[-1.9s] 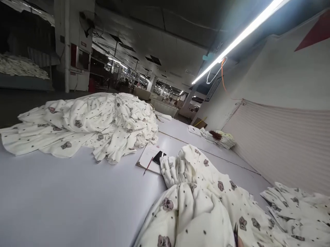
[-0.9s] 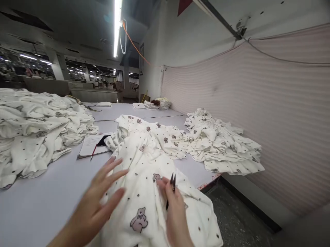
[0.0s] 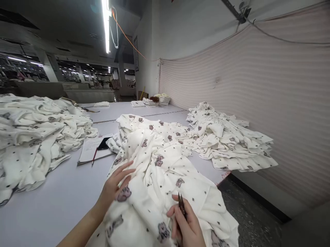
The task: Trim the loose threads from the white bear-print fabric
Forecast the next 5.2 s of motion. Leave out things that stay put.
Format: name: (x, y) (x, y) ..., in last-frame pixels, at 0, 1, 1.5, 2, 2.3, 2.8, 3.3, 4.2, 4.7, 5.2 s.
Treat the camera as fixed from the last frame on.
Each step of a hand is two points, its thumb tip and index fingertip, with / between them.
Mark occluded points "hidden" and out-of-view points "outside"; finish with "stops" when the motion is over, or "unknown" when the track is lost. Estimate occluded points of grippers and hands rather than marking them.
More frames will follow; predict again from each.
white bear-print fabric: (157, 199) (147, 207) (149, 219) (152, 221) (151, 213) (150, 210) (152, 208) (156, 211) (170, 202) (161, 190)
black thread snips: (181, 206) (144, 234) outside outside (157, 229) (156, 225) (159, 243) (194, 216) (207, 202) (218, 192)
left hand: (134, 180)/(137, 175) (81, 240)/(92, 208) outside outside (128, 236)/(130, 229) (142, 242)/(140, 242) (148, 241)/(146, 239) (117, 184)/(119, 184) (145, 165)/(144, 167) unknown
right hand: (177, 205)/(172, 196) (132, 238)/(132, 235) outside/(141, 241) outside/(140, 243) (147, 224)/(150, 231) (147, 223)/(149, 228) (148, 246)/(143, 239) (182, 211)/(184, 203) unknown

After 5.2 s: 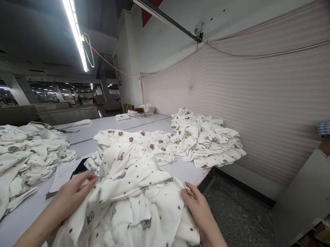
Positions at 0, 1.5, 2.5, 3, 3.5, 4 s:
white bear-print fabric: (134, 202) (124, 228) (121, 227) (102, 229) (115, 226) (116, 224)
black thread snips: (188, 191) (156, 243) (151, 235) (186, 214) (187, 179) (180, 211)
right hand: (183, 192)/(184, 185) (147, 241)/(142, 237) (144, 236)/(142, 244) (184, 216)/(184, 209) (175, 178)/(178, 183) (164, 206)/(165, 196)

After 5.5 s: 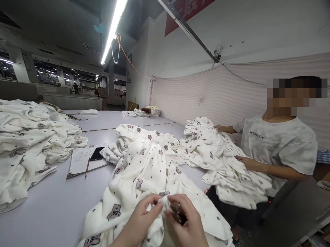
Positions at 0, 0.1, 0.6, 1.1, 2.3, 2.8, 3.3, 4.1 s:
white bear-print fabric: (150, 199) (149, 198) (147, 194) (146, 190) (150, 187) (186, 196) (193, 199) (182, 196)
black thread snips: (180, 215) (178, 211) (177, 204) (173, 202) (245, 238) (237, 210) (235, 229) (242, 242)
left hand: (163, 201)/(165, 205) (163, 201)/(165, 205) (159, 194)/(159, 196) (164, 197)/(166, 200) unknown
right hand: (171, 206)/(168, 202) (168, 206)/(167, 204) (166, 201)/(167, 199) (165, 199)/(163, 200) (232, 231)/(229, 216) (233, 204)/(222, 202) (227, 222)/(223, 222) (234, 235)/(226, 221)

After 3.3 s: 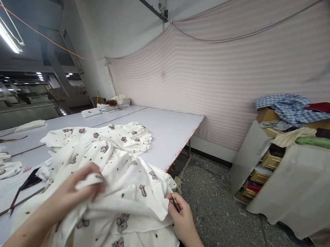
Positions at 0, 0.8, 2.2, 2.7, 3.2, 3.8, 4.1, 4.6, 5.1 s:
white bear-print fabric: (111, 202) (96, 205) (92, 208) (74, 210) (80, 224) (104, 206) (103, 208) (101, 209) (100, 210)
black thread snips: (175, 204) (170, 222) (153, 203) (174, 209) (185, 224) (197, 219) (193, 224) (191, 232) (190, 231)
left hand: (106, 175)/(106, 178) (147, 206)/(154, 205) (148, 205)/(150, 210) unknown
right hand: (168, 200)/(165, 202) (161, 219)/(159, 204) (148, 205)/(145, 215) (166, 207)/(163, 211) (183, 228)/(179, 215) (189, 215)/(187, 220) (185, 223)/(181, 218) (183, 230)/(177, 225) (183, 229)/(178, 230)

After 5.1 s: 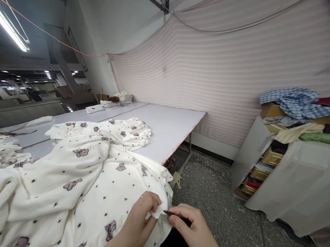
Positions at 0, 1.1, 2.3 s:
black thread snips: (177, 217) (173, 198) (175, 203)
left hand: (151, 214)/(153, 216) (157, 196)/(157, 200) (158, 210)/(156, 209)
right hand: (170, 215)/(166, 216) (163, 197)/(163, 194) (170, 201)/(169, 201)

